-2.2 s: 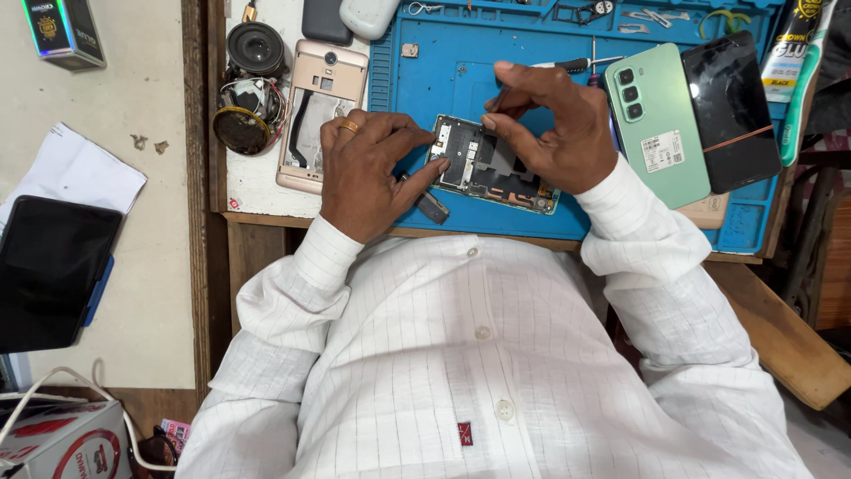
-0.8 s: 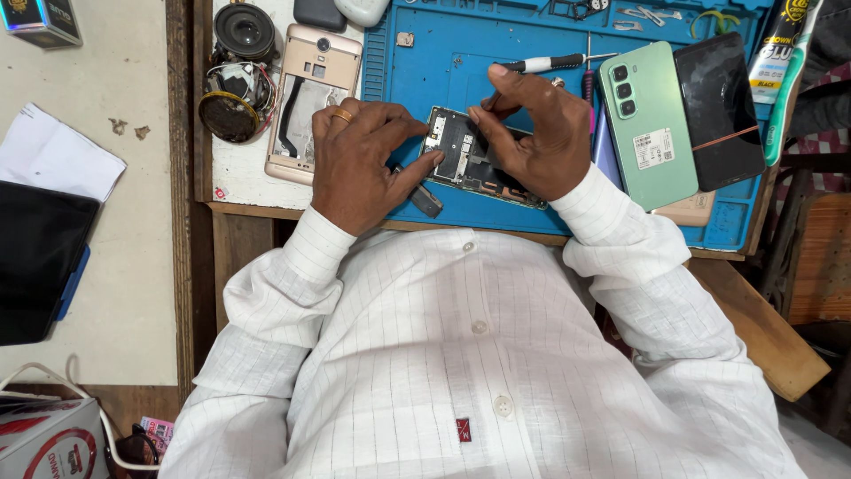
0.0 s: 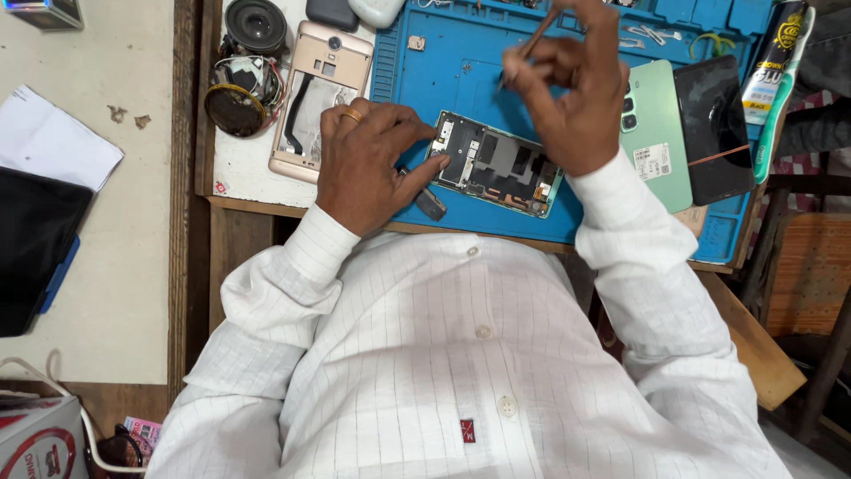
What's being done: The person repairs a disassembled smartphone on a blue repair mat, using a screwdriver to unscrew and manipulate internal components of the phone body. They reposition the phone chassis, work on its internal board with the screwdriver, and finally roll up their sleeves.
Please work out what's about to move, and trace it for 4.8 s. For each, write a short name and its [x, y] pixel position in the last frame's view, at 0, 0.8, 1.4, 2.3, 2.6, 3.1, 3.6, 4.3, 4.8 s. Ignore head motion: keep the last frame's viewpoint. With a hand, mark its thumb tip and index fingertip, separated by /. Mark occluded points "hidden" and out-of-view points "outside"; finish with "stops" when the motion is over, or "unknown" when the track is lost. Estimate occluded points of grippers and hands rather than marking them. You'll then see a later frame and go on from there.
copper precision screwdriver: [532, 41] [508, 45] [517, 74] [503, 112] [497, 135] [487, 142] [499, 107] [531, 80] [526, 75]
left hand: [444, 163]/[428, 139] [445, 162]/[426, 139] [447, 158]/[434, 123] [446, 159]/[433, 155] [446, 160]/[433, 157] [444, 160]/[432, 159] [445, 161]/[433, 153] [409, 118]/[404, 99] [438, 146]/[425, 130]
right hand: [509, 68]/[553, 12] [487, 54]/[507, 10] [509, 80]/[533, 17] [489, 123]/[526, 66] [479, 142]/[507, 99] [472, 144]/[495, 108] [487, 109]/[529, 46] [512, 89]/[550, 40] [517, 82]/[545, 28]

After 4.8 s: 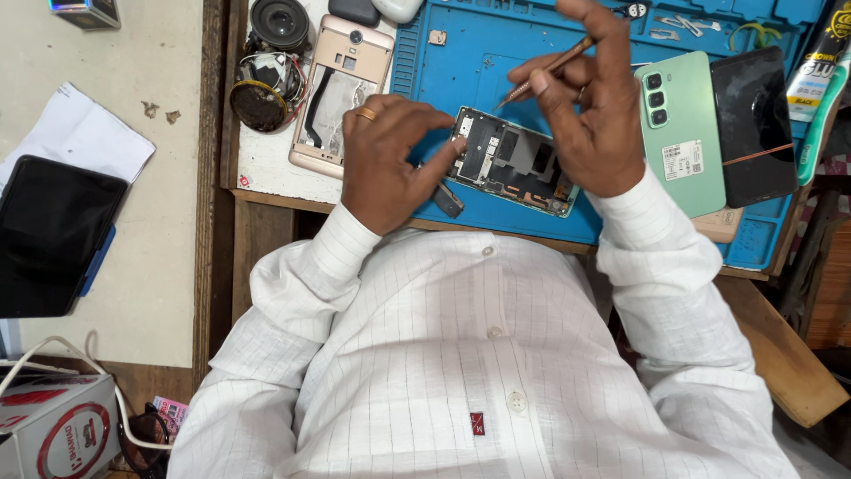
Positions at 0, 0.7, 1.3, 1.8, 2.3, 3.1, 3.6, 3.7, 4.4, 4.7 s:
copper precision screwdriver: [549, 69] [556, 51] [530, 52] [526, 55] [527, 77] [526, 91] [513, 112] [513, 112] [499, 120] [507, 109]
left hand: [458, 142]/[445, 125] [471, 178]/[457, 150] [474, 182]/[460, 148] [469, 165]/[455, 140] [458, 139]/[447, 109] [462, 140]/[447, 138] [462, 143]/[447, 140] stops
right hand: [540, 77]/[570, 20] [552, 49]/outside [533, 51]/[541, 32] [531, 55]/[537, 30] [542, 69]/[548, 44] [536, 90]/[545, 64] [524, 111]/[532, 81] [525, 111]/[535, 82] [489, 125]/[521, 90] [502, 112]/[551, 59]

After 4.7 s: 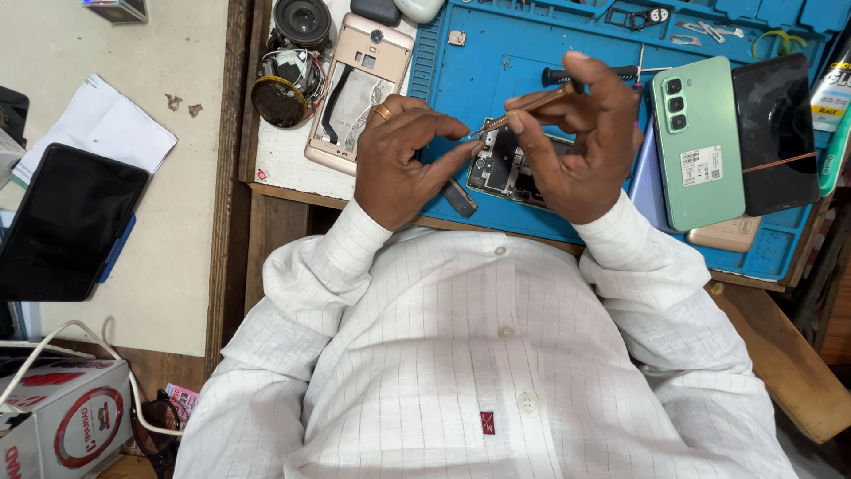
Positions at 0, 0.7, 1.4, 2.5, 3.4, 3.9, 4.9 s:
copper precision screwdriver: [524, 110] [527, 103] [520, 120] [514, 118] [588, 127] [583, 131] [549, 150]
opened smartphone chassis: [535, 169] [535, 169] [535, 169] [535, 169] [540, 165] [544, 147] [546, 147]
left hand: [477, 149]/[460, 138] [482, 153]/[470, 138] [476, 151]/[460, 146] [476, 151]/[461, 144] [492, 201]/[489, 137] [487, 188]/[482, 125] [494, 182]/[487, 139]
right hand: [518, 114]/[570, 62] [526, 103]/[575, 66] [514, 125]/[557, 87] [501, 132]/[541, 84] [574, 134]/[647, 85] [570, 140]/[632, 99] [537, 157]/[570, 115]

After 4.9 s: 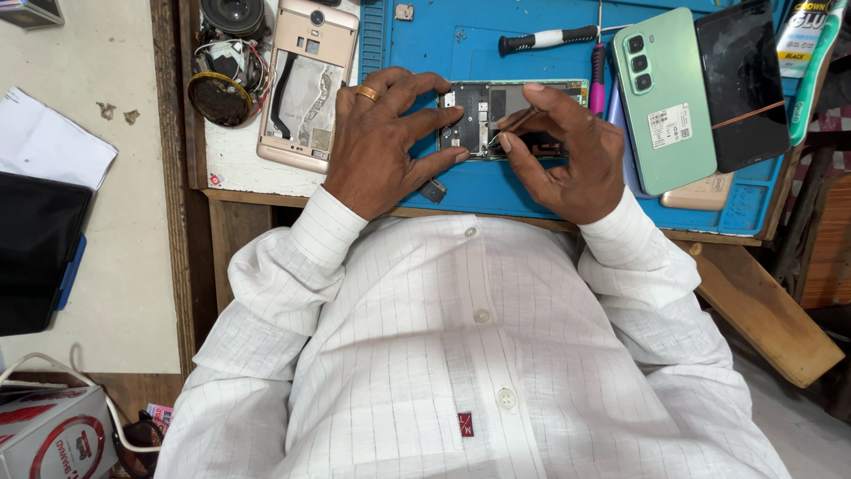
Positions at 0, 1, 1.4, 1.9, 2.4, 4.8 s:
copper precision screwdriver: [516, 124] [475, 120] [485, 126] [509, 124] [499, 130] [494, 146]
opened smartphone chassis: [512, 121] [494, 109] [499, 114] [511, 119] [513, 117] [508, 122]
left hand: [465, 162]/[454, 118] [442, 149]/[436, 108] [447, 147]/[442, 108] [461, 158]/[452, 114] [463, 160]/[452, 116] unknown
right hand: [505, 132]/[532, 85] [462, 140]/[468, 94] [471, 143]/[473, 102] [498, 142]/[516, 92] [491, 143]/[510, 103] [489, 161]/[500, 128]

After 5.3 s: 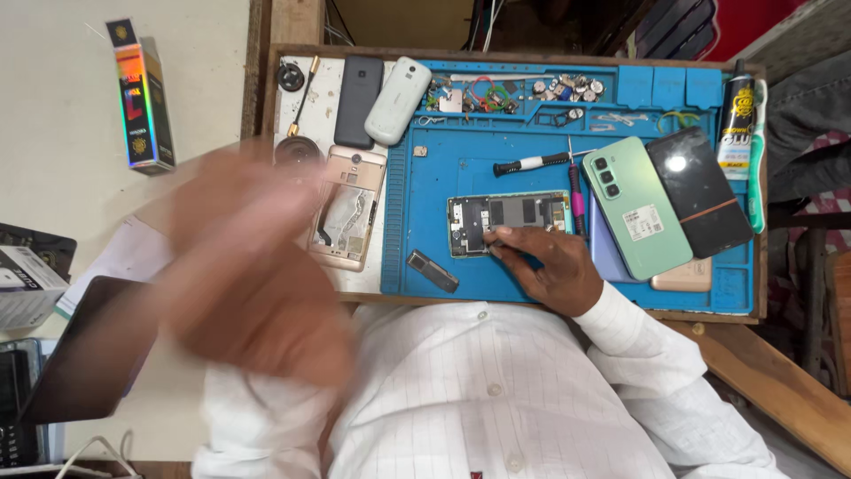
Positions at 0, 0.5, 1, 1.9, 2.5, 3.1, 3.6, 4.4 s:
copper precision screwdriver: [497, 239] [507, 233] [508, 230] [518, 223] [514, 131] [507, 135] [502, 139] [514, 137]
right hand: [496, 253]/[503, 226] [495, 242]/[514, 215] [493, 237]/[515, 202] [506, 237]/[527, 190] [499, 148]/[528, 102] [497, 153]/[528, 106] [490, 152]/[516, 115] [508, 143]/[530, 111]

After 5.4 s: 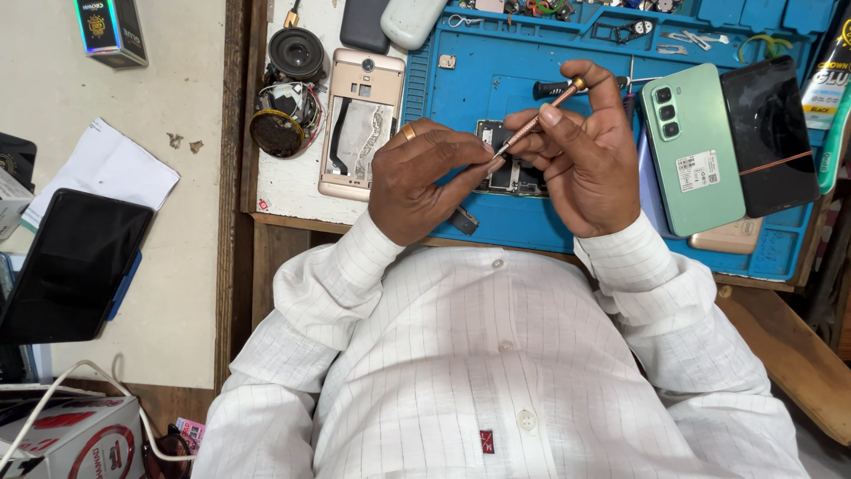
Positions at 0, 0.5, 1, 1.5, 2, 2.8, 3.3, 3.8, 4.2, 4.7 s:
copper precision screwdriver: [540, 117] [558, 117] [551, 120] [608, 99] [632, 95] [623, 93] [581, 116] [565, 122] [549, 139] [549, 143]
left hand: [494, 167]/[485, 159] [485, 158]/[474, 154] [487, 166]/[479, 158] [477, 151]/[478, 136] [431, 121]/[440, 122] [437, 125]/[433, 134] [460, 146]/[461, 160] [449, 136]/[458, 168] [462, 141]/[471, 177] [464, 146]/[471, 181]
right hand: [556, 112]/[566, 66] [561, 118]/[608, 76] [546, 124]/[591, 88] [608, 95]/[670, 65] [636, 94]/[702, 66] [625, 92]/[701, 61] [573, 117]/[590, 112] [547, 137]/[614, 77] [535, 150]/[595, 105] [529, 152]/[590, 115]

